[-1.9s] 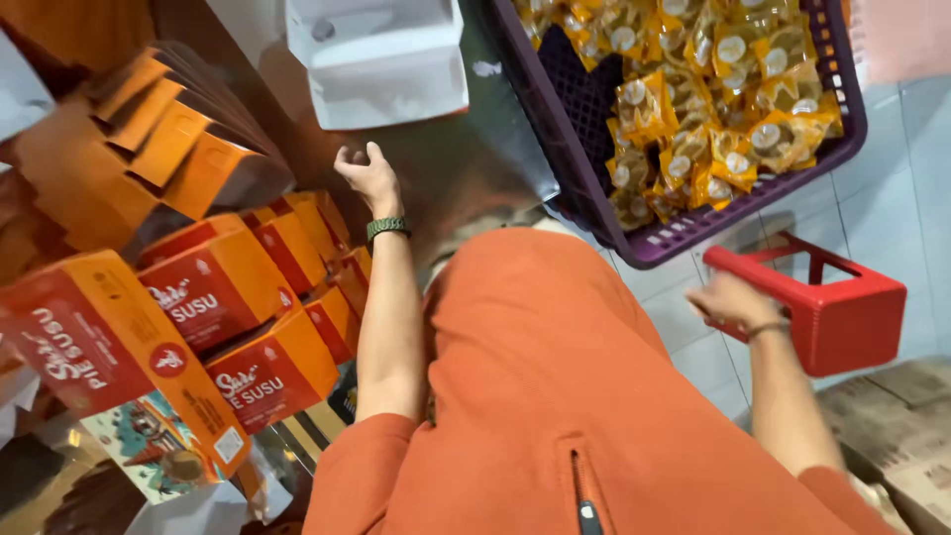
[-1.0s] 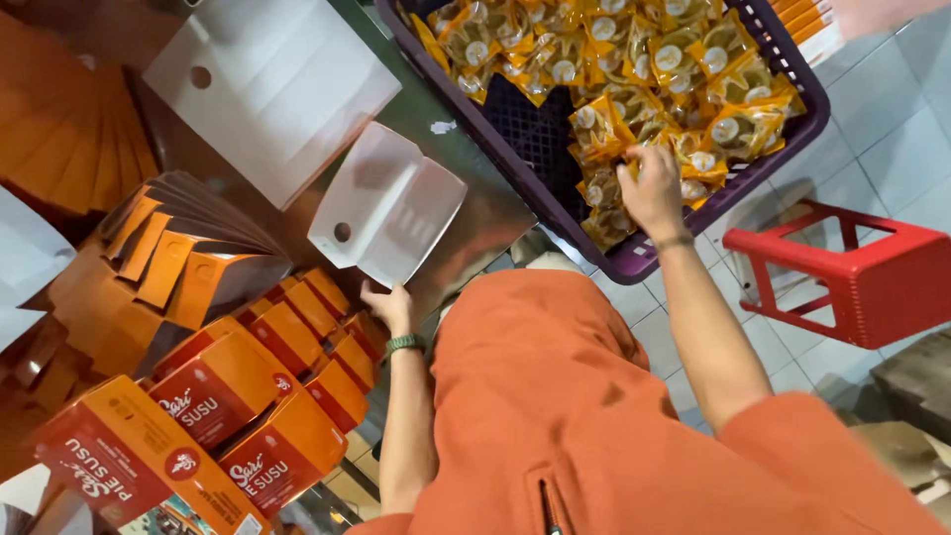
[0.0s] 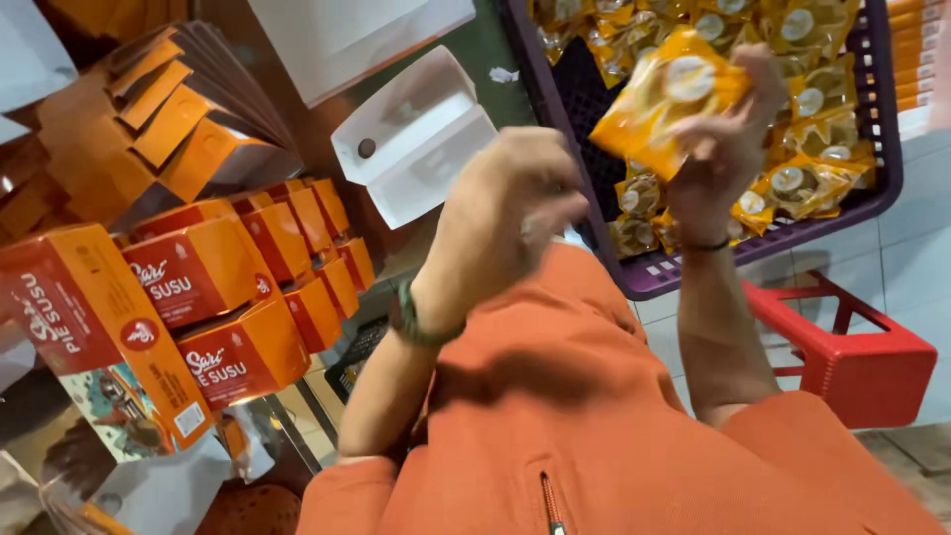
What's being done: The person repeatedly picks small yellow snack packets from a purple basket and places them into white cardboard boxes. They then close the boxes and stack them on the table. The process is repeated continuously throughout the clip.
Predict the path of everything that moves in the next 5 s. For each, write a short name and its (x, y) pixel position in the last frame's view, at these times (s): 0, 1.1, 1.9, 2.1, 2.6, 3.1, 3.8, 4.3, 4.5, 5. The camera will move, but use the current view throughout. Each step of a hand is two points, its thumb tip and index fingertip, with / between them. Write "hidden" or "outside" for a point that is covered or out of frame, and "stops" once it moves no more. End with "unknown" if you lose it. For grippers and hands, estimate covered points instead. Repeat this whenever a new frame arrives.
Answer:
Pie Susu box with white inside: (416, 137) (416, 137) (416, 137) (416, 137) (438, 146) (436, 140) (428, 136) (419, 135) stops
bunch of yellow snack packets: (672, 101) (436, 223) (458, 177) (438, 183) (418, 199) (424, 199) (409, 196) (401, 193) stops
bunch of yellow snack packets: hidden hidden hidden hidden hidden hidden (704, 190) (639, 154) (528, 159) (431, 198)
left hand: (546, 216)/(571, 194) (419, 212)/(416, 209) (414, 181)/(435, 168) (370, 197)/(357, 184) (390, 218)/(382, 203) (445, 204)/(415, 175) (435, 210)/(426, 191) (534, 221)/(528, 187) (513, 169)/(484, 148) (417, 198)/(408, 189)
right hand: (667, 125)/(669, 140) (722, 136)/(751, 113) (447, 176)/(467, 157) (410, 191)/(435, 160) (404, 209)/(432, 187) (647, 172)/(630, 159) (690, 214)/(730, 196) (626, 170)/(653, 158) (548, 185)/(557, 184) (699, 138)/(724, 136)

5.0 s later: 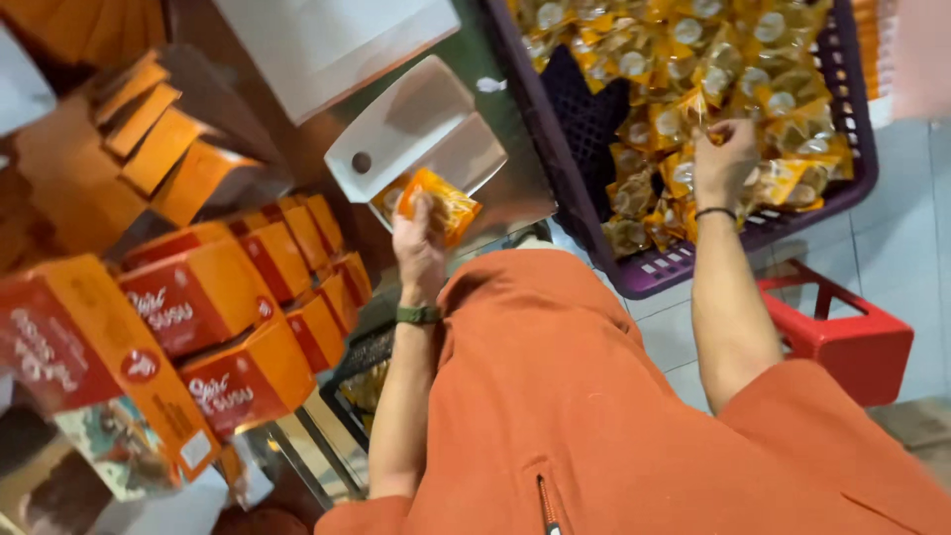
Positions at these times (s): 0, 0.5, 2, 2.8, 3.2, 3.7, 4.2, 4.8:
Pie Susu box with white inside: (416, 141) (416, 141) (434, 157) (436, 158) (441, 156) (443, 158) (416, 162) (416, 162)
bunch of yellow snack packets: (438, 205) (463, 215) (445, 193) stops
bunch of yellow snack packets: hidden hidden hidden (685, 132) (672, 160) (623, 209) (615, 147) (482, 207)
left hand: (423, 205)/(413, 197) (449, 220)/(426, 184) (472, 210)/(452, 173) (434, 230)/(413, 210) (431, 230)/(415, 209) (431, 226)/(419, 207) (534, 217)/(515, 169) (467, 206)/(469, 192)
right hand: (695, 135)/(718, 132) (469, 200)/(461, 190) (579, 166)/(569, 160) (670, 120)/(717, 129) (666, 182)/(690, 156) (619, 224)/(646, 201) (615, 165)/(641, 142) (473, 219)/(486, 204)

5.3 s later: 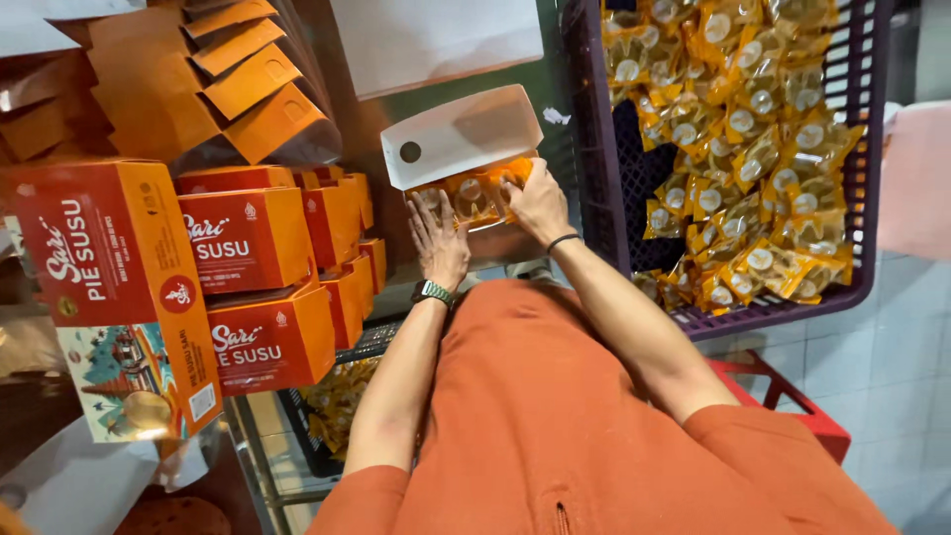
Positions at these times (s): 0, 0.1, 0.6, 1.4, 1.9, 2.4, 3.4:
Pie Susu box with white inside: (464, 153) (461, 152) (467, 160) (475, 170) (495, 202) (495, 203) (430, 219)
left hand: (472, 224)/(445, 188) (470, 226)/(442, 189) (470, 233)/(443, 193) (403, 197)/(389, 184) (427, 189)/(432, 192) (484, 234)/(455, 185) (451, 302)/(389, 256)
right hand: (507, 190)/(531, 170) (509, 183)/(533, 165) (507, 201)/(529, 156) (570, 161)/(565, 156) (536, 181)/(536, 171) (540, 224)/(518, 185) (520, 207)/(505, 137)

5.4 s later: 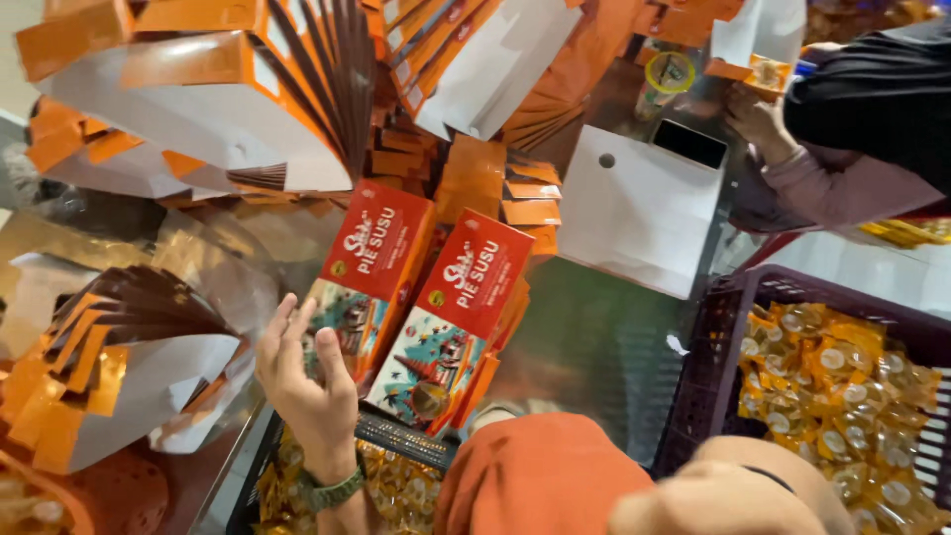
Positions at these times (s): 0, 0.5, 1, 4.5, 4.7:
Pie Susu box with white inside: (450, 320) (450, 320) (450, 320) (435, 331) (428, 338)
stack of closed Pie Susu boxes: (401, 305) (401, 305) (401, 305) (408, 342) (402, 343)
left hand: (323, 334)/(307, 308) (288, 391)/(284, 382) (373, 393)/(381, 392) (347, 317)/(382, 308) (323, 314)/(374, 311)

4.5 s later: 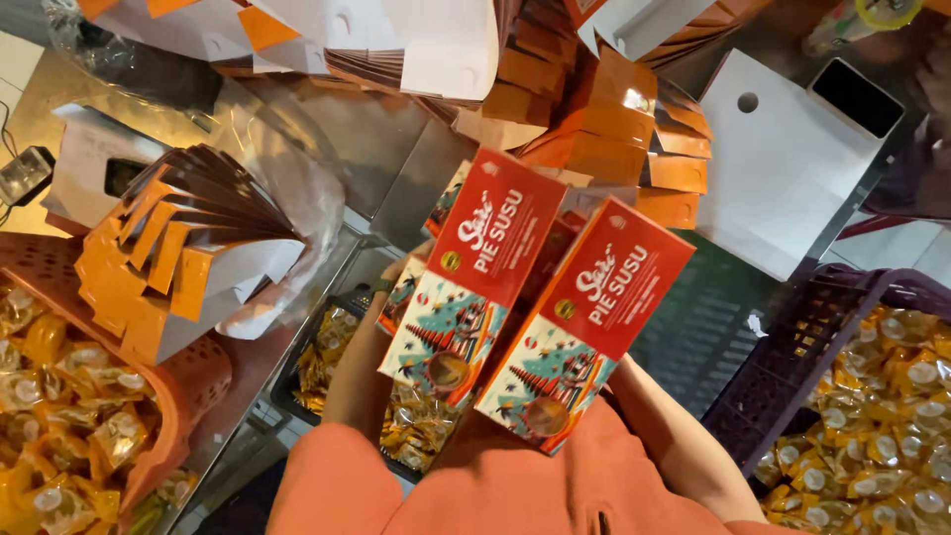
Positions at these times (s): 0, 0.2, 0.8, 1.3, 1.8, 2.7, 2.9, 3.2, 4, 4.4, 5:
Pie Susu box with white inside: (585, 320) (567, 320) (453, 270) (384, 209) (381, 176) (344, 151) stops
stack of closed Pie Susu boxes: (513, 297) (501, 293) (413, 257) (344, 215) (344, 176) (322, 153) stops
stack of nested open orange boxes: (632, 141) (632, 141) (632, 141) (632, 141) (632, 141) (632, 141) (630, 138) (658, 167) (883, 229) (861, 244) (861, 244)
left hand: (454, 261)/(490, 255) (422, 248)/(474, 252) (374, 344)/(402, 276) (322, 272)/(364, 224) (303, 272)/(321, 237) (364, 275)/(357, 258) (376, 307)/(378, 302) (400, 311)/(413, 310) (433, 326)/(440, 332) (457, 335)/(458, 331) (487, 311)/(489, 307)
right hand: (573, 317)/(564, 312) (565, 310)/(560, 312) (498, 277)/(491, 276) (452, 236)/(444, 228) (445, 217)/(448, 214) (556, 216)/(562, 209) (599, 194)/(584, 200) (631, 227)/(631, 230) (788, 275)/(785, 273) (772, 289)/(802, 303) (811, 266)/(805, 279)

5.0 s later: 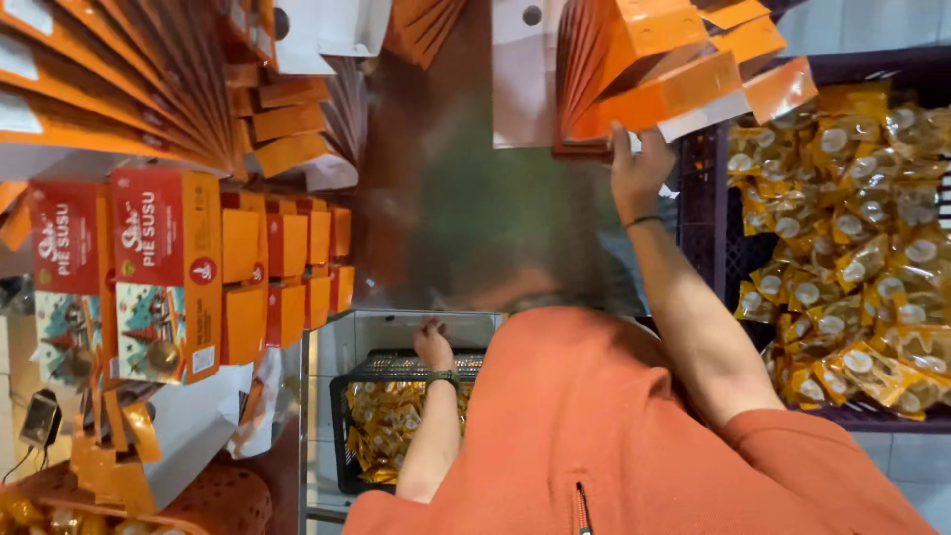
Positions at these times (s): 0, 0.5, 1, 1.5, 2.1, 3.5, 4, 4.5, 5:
Pie Susu box with white inside: (691, 104) (598, 229) (586, 227) (586, 227) (586, 227) (586, 227) (586, 227) (596, 239) (593, 237)
bunch of yellow snack packets: hidden hidden (800, 290) (877, 259) (823, 294) (656, 240) (585, 240) (555, 262) (565, 253)
left hand: (432, 319)/(432, 315) (492, 246)/(507, 238) (501, 253)/(501, 240) (555, 259)/(557, 251) (794, 288)/(778, 255) (638, 240)/(639, 222) (552, 233)/(552, 231) (544, 264)/(543, 261) (592, 291)/(588, 268)
right hand: (618, 126)/(625, 138) (570, 302)/(570, 290) (826, 266)/(821, 263) (876, 254)/(852, 281) (824, 314)/(831, 319) (663, 227)/(685, 211) (583, 248)/(601, 233) (562, 272)/(569, 275) (777, 267)/(802, 255)

